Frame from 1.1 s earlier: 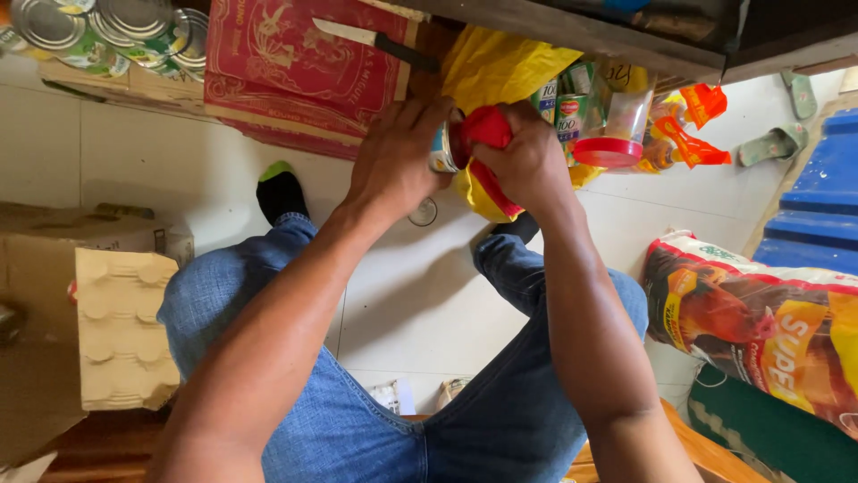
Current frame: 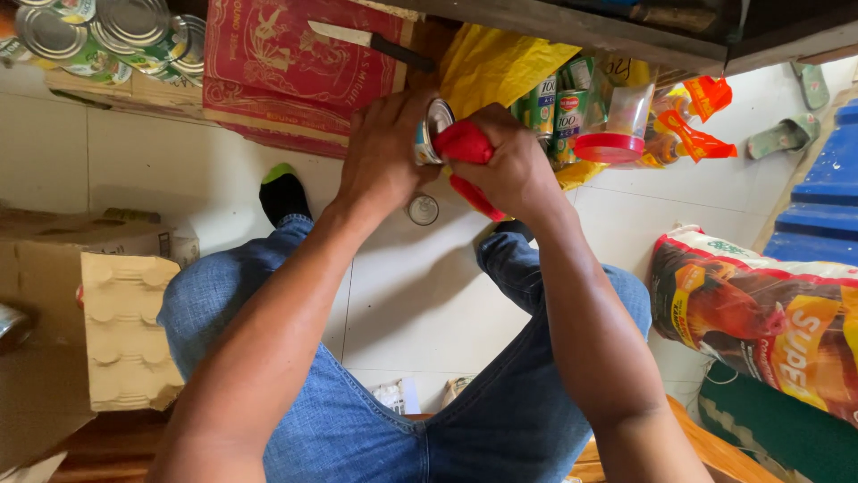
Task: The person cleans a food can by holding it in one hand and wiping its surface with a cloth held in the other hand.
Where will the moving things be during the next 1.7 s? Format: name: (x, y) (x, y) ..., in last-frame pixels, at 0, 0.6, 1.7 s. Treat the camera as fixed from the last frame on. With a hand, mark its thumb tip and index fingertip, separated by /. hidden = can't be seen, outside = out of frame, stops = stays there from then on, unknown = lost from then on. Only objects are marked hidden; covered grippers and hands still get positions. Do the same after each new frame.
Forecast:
food can with blue and white label: (426, 133) (403, 110) (386, 113)
red cloth: (466, 152) (481, 126) (441, 124)
left hand: (439, 172)/(431, 91) (369, 74)/(406, 80) (354, 75)/(385, 79)
right hand: (457, 163)/(461, 127) (521, 75)/(495, 75) (434, 140)/(445, 93)

